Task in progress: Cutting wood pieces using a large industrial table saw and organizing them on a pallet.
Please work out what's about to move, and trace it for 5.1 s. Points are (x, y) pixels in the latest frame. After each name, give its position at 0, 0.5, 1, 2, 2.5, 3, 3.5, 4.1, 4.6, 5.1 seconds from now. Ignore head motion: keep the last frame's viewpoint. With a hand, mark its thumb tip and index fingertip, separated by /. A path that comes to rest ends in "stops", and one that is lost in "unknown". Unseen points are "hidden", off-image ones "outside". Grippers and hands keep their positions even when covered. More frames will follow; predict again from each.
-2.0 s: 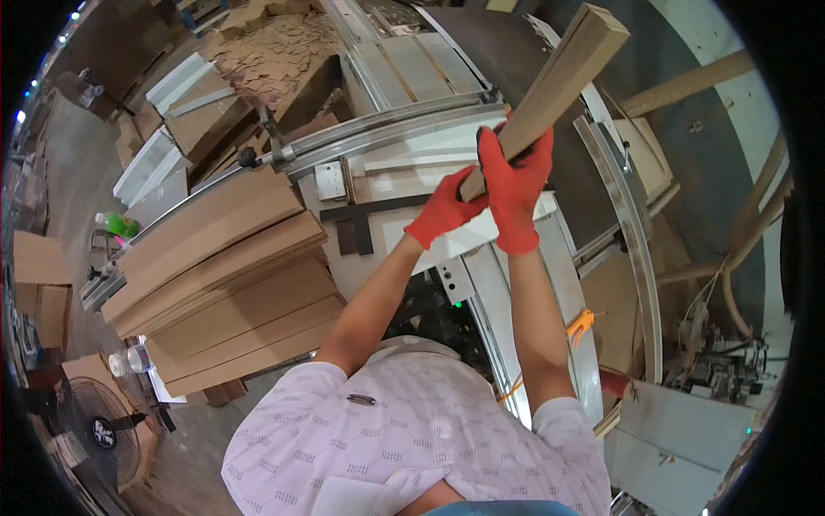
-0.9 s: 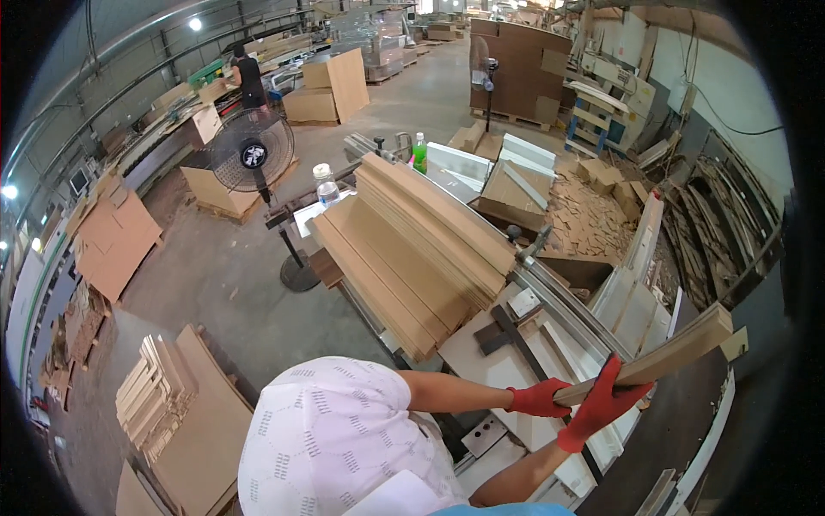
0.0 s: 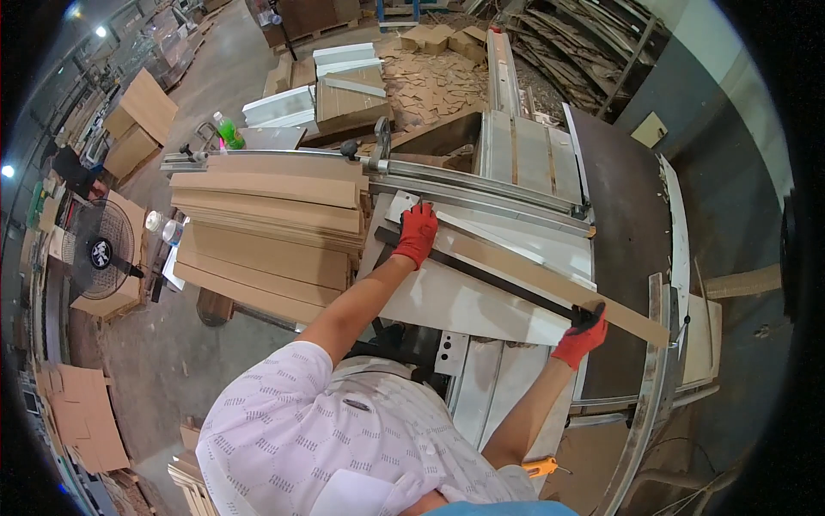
bundle of brown MDF strips: (535, 276) (523, 264) (506, 260) (509, 262) (503, 260) (506, 262) stops
small wooden spacer block: (401, 266) (412, 271) (410, 216) stops
sliding saw table with white jig: (483, 284) (483, 284) (483, 284) (483, 284) (483, 284) (494, 277) (507, 282) stops
left hand: (428, 222)/(428, 212) (422, 284)/(415, 271) (473, 254)/(489, 247) (488, 270)/(507, 252) (502, 271)/(515, 261) (495, 269)/(508, 256) (495, 271)/(511, 244) stops
right hand: (601, 307)/(601, 301) (560, 275)/(557, 277) (534, 271)/(527, 273) (592, 291)/(593, 298) (563, 281)/(582, 264) (518, 280)/(532, 255) stops

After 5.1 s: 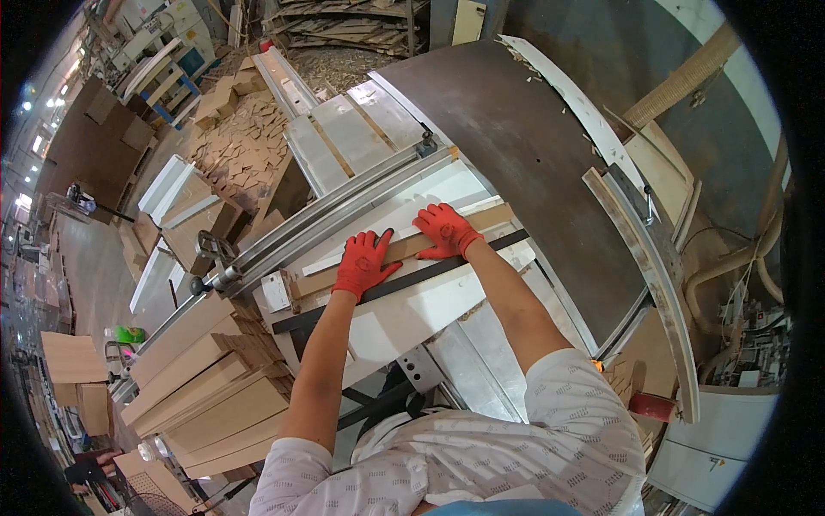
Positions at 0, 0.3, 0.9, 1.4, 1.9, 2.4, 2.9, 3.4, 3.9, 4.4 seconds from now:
bundle of brown MDF strips: (405, 248) (404, 249) (408, 245) (401, 236) (404, 237) (406, 241) (398, 246) (404, 241) (400, 257) (512, 286)
orange air blow gun: (597, 365) (597, 365) (597, 365) (580, 360) (546, 326) (555, 342) (578, 357) (565, 376) stops
small wooden spacer block: (290, 290) (290, 290) (290, 290) (290, 290) (290, 290) (290, 290) (290, 290) (290, 290) (290, 290) (336, 339)
sliding saw table with white jig: (406, 280) (405, 279) (407, 272) (409, 263) (413, 263) (410, 268) (397, 277) stops
left hand: (398, 264)/(388, 232) (398, 265)/(388, 233) (401, 261)/(389, 230) (395, 249)/(380, 222) (401, 250)/(384, 223) (402, 254)/(386, 226) (404, 261)/(386, 227) (317, 289)/(309, 246) (303, 314)/(298, 288) (371, 357)/(350, 334)
right hand: (421, 257)/(419, 224) (421, 256)/(419, 224) (484, 313)/(504, 288) (562, 368)/(573, 361) (536, 327)/(535, 333) (553, 342)/(540, 348) (568, 368)/(581, 353) (505, 325)/(518, 310) (395, 252)/(385, 253) (520, 269)/(517, 268)

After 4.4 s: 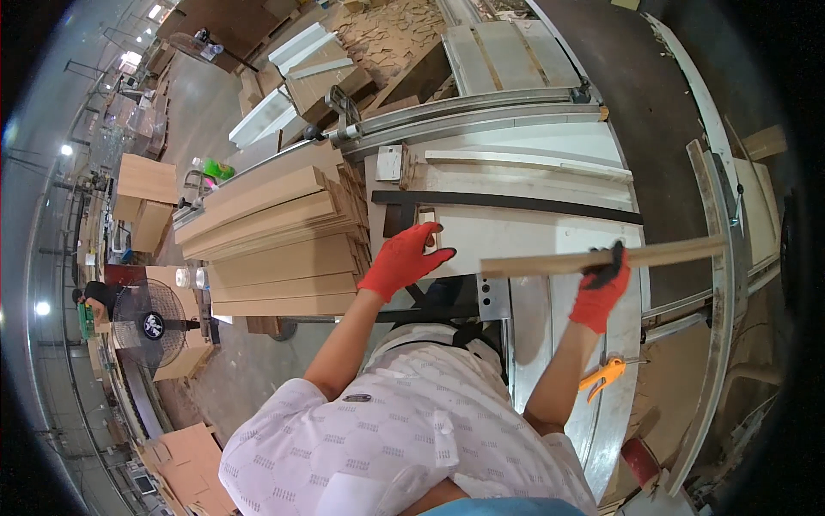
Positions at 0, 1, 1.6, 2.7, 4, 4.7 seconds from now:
bundle of brown MDF strips: (606, 259) (576, 181) (537, 180) (532, 175) (519, 177) (520, 178)
small wooden spacer block: (428, 230) (432, 175) (405, 158) (401, 167) stops
left hand: (454, 259)/(443, 230) (444, 195)/(432, 185) (412, 169)/(407, 160) (491, 184)/(506, 166) (511, 191)/(517, 174) (511, 193)/(518, 177)
right hand: (620, 247)/(617, 245) (591, 284)/(605, 255) (568, 199)/(557, 175) (635, 186)/(640, 202) (542, 199)/(546, 157) (539, 193)/(547, 162)

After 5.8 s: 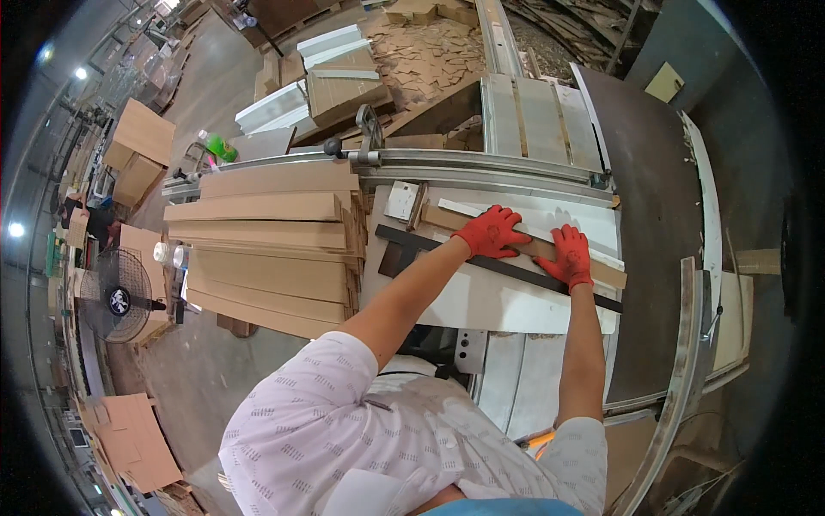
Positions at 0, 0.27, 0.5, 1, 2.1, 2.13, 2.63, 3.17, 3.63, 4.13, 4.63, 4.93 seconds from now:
bundle of brown MDF strips: (526, 244) (527, 245) (525, 244) (523, 244) (531, 246) (531, 246) (530, 246) (529, 245) (528, 233) (534, 236) (526, 235) (514, 229)
sliding saw table with white jig: (500, 267) (500, 267) (500, 267) (508, 271) (519, 272) (519, 272) (517, 272) (514, 271) (498, 261) (497, 260) (490, 262) (499, 264)
left hand: (516, 255)/(527, 239) (516, 257)/(527, 242) (515, 256)/(527, 241) (506, 254)/(521, 238) (507, 253)/(525, 241) (508, 253)/(525, 241) (509, 253)/(526, 238) (513, 254)/(533, 227) (521, 249)/(539, 224) (529, 249)/(543, 225) (475, 224)/(489, 196) (451, 208)/(463, 187)

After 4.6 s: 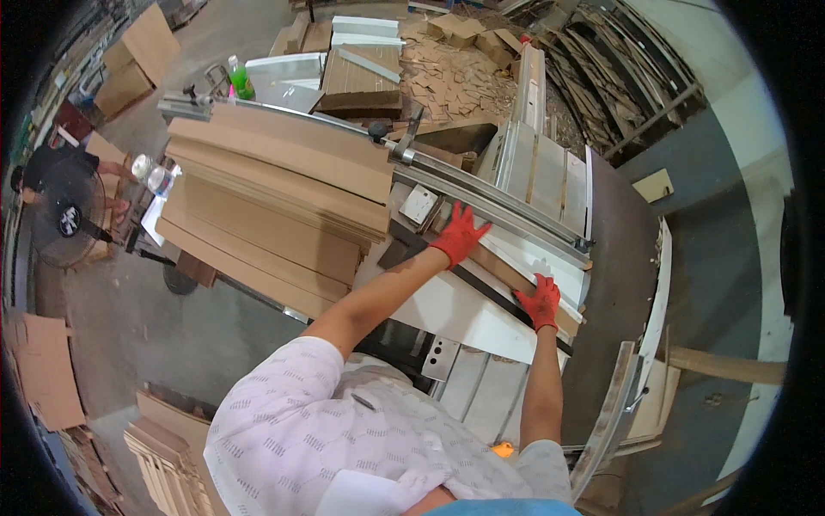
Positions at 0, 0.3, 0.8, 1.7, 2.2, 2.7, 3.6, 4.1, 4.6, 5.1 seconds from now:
bundle of brown MDF strips: (509, 273) (502, 265) (515, 271) (256, 163) (262, 158) (271, 145) hidden hidden hidden hidden
left hand: (470, 250)/(492, 230) (453, 228)/(470, 214) (477, 232)/(475, 223) (231, 188)/(227, 120) (213, 166)/(233, 125) (205, 155)/(233, 114) (326, 412)/(382, 430) (361, 513)/(364, 507) (347, 509)/(352, 507) (351, 514)/(350, 511)
right hand: (518, 296)/(538, 278) (520, 295)/(538, 278) (534, 311)/(541, 298) (284, 186)/(278, 167) (314, 199)/(320, 152) (294, 186)/(306, 139) outside (347, 515)/outside outside/(352, 513) outside

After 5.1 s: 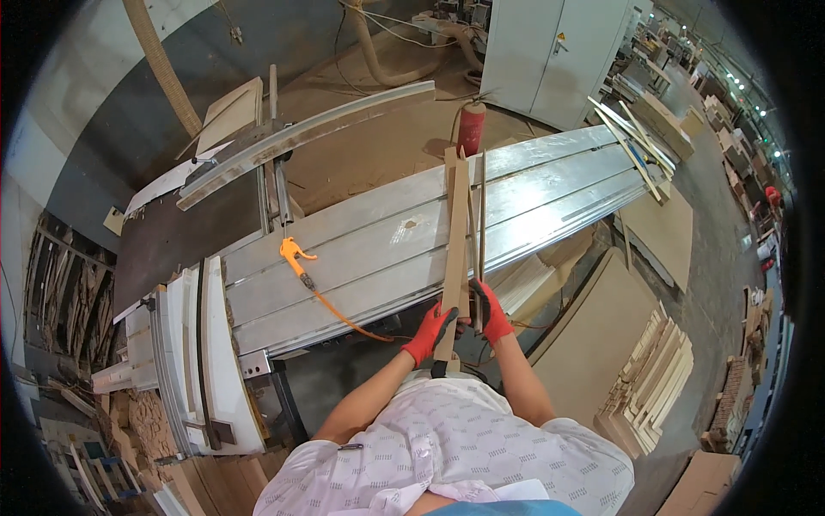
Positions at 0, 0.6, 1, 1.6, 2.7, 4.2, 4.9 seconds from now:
bundle of pale wood strips: (460, 250) (419, 258) (368, 253) (359, 269) (367, 265) stops
left hand: (455, 307)/(458, 306) (426, 312)/(418, 305) (391, 321)/(395, 314) (414, 338)/(420, 322) (556, 489)/(566, 471) (629, 462)/(626, 447) (606, 400)/(592, 395)
right hand: (476, 286)/(466, 292) (435, 318)/(431, 308) (399, 325)/(405, 303) (436, 370)/(460, 354) (488, 500)/(490, 501) (568, 508)/(560, 509) (606, 459)/(602, 458)

